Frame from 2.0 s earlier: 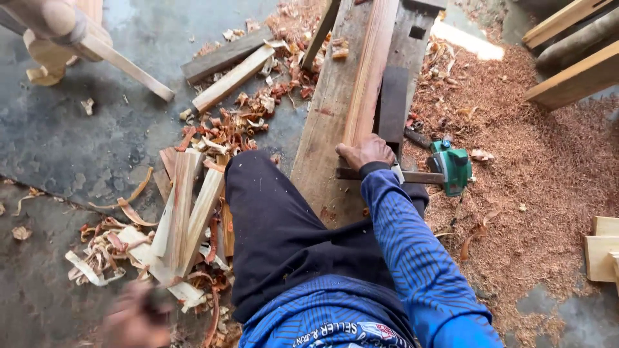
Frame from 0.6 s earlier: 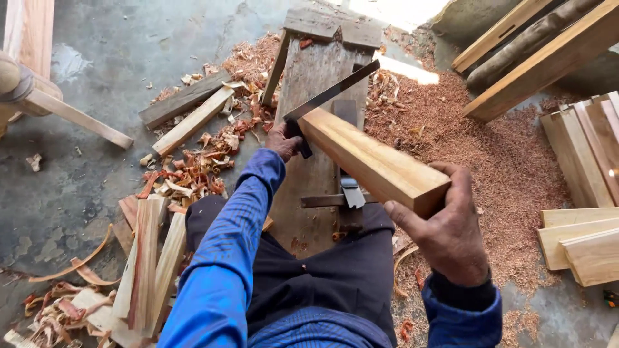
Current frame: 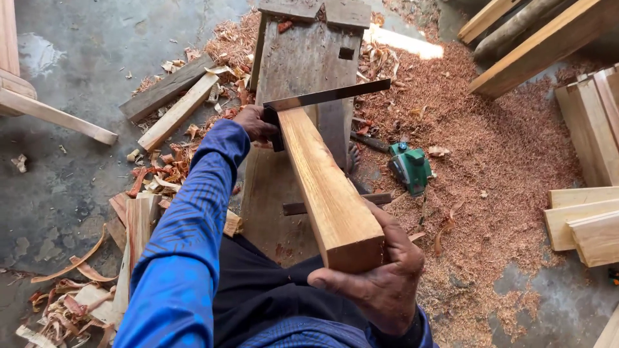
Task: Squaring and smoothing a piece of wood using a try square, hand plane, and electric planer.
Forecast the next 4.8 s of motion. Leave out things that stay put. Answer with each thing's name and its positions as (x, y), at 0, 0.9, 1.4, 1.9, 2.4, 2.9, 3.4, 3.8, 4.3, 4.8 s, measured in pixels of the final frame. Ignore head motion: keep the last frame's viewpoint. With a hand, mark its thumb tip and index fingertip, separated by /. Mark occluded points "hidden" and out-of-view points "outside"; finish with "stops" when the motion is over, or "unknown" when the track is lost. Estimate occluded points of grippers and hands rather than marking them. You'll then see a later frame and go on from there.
light planed wood block: (324, 184) (325, 183) (322, 179) (321, 182) (323, 187) (322, 183) (321, 181) (324, 177) (359, 171) (125, 149)
try square: (314, 99) (321, 102) (325, 104) (334, 113) (340, 129) (336, 128) (350, 141) (363, 159) (194, 168) outside
left hand: (276, 129)/(278, 126) (273, 134)/(275, 132) (276, 140)/(280, 137) (276, 153)/(281, 148) (280, 176)/(284, 172) (281, 182)/(285, 178) (283, 193)/(291, 186) (289, 214)/(299, 204) (171, 266)/(180, 250) outside
right hand: (319, 273)/(357, 202) (310, 277)/(346, 197) (304, 266)/(344, 194) (301, 260)/(337, 193) (301, 258)/(333, 195) (296, 255)/(329, 196) (296, 251)/(329, 194) (300, 246)/(329, 194) (402, 217)/(404, 195) (181, 123)/(181, 120)

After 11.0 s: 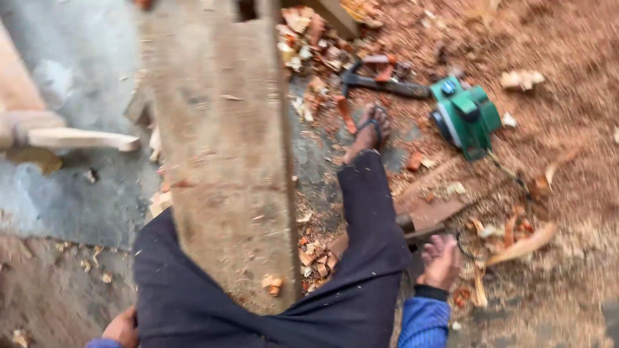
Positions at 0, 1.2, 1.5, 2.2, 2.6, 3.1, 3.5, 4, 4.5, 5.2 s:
grey weathered wood block: hidden (115, 96) (129, 102) (82, 191) (94, 271) (183, 288) (256, 153) (235, 100) (242, 80) (188, 77)
left hand: (150, 328)/(148, 314) (113, 106)/(100, 94) (121, 111)/(115, 109) (52, 183)/(96, 175) (51, 305)/(120, 268) (128, 339)/(159, 250) (193, 153)/(133, 86) (284, 250)/(240, 159) (285, 225)/(234, 150) (252, 157)/(192, 124)

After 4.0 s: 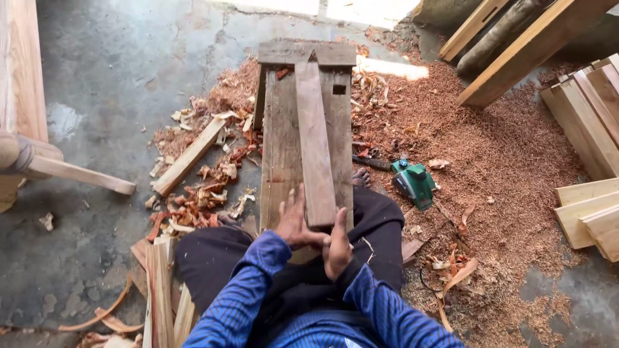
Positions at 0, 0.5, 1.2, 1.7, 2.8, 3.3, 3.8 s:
grey weathered wood block: (314, 143) (310, 137) (270, 133) (258, 138) (312, 167) (283, 177) (295, 167)
green electric planer: (414, 183) (414, 183) (414, 183) (431, 200) hidden hidden (405, 318)
left hand: (328, 241)/(296, 183) (325, 227)/(293, 178) (301, 184)/(265, 160) (284, 183)/(258, 157) (290, 207)/(282, 175) (271, 176)/(292, 166) (338, 222)/(282, 205)
right hand: (350, 211)/(326, 205) (360, 209)/(345, 210) (413, 214)/(420, 211) (421, 198)/(426, 200) unknown

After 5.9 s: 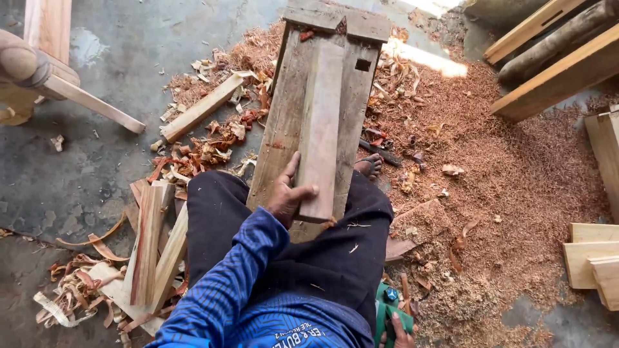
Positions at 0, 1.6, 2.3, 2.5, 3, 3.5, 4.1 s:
grey weathered wood block: (322, 130) (369, 104) (333, 131) (325, 110) stops
green electric planer: (390, 317) hidden (451, 302) (446, 265) (305, 175) (304, 207) (305, 188)
left hand: (318, 193)/(301, 154) (342, 133)/(334, 101) (332, 141)/(350, 143) (317, 125)/(335, 106) (262, 146)/(254, 156) (252, 133)/(248, 154) (255, 135)/(249, 156)

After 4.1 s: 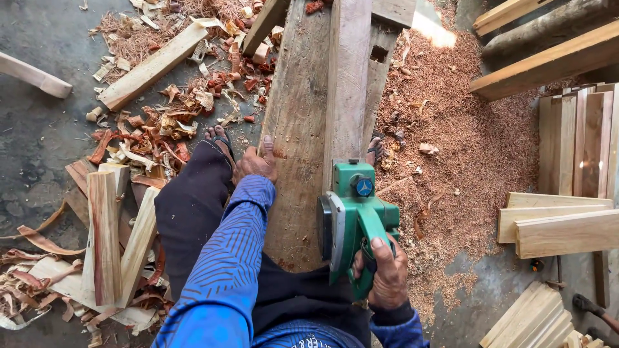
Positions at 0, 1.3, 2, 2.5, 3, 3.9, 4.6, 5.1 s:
green electric planer: (358, 227) (361, 4) (367, 163) (366, 61) outside (357, 239) (354, 203) (357, 111)
right hand: (377, 240)/(366, 240) outside (394, 155)/(384, 168) (397, 29)/(383, 55) outside (376, 252)/(366, 255) (374, 208)/(365, 214) (386, 96)/(372, 114)

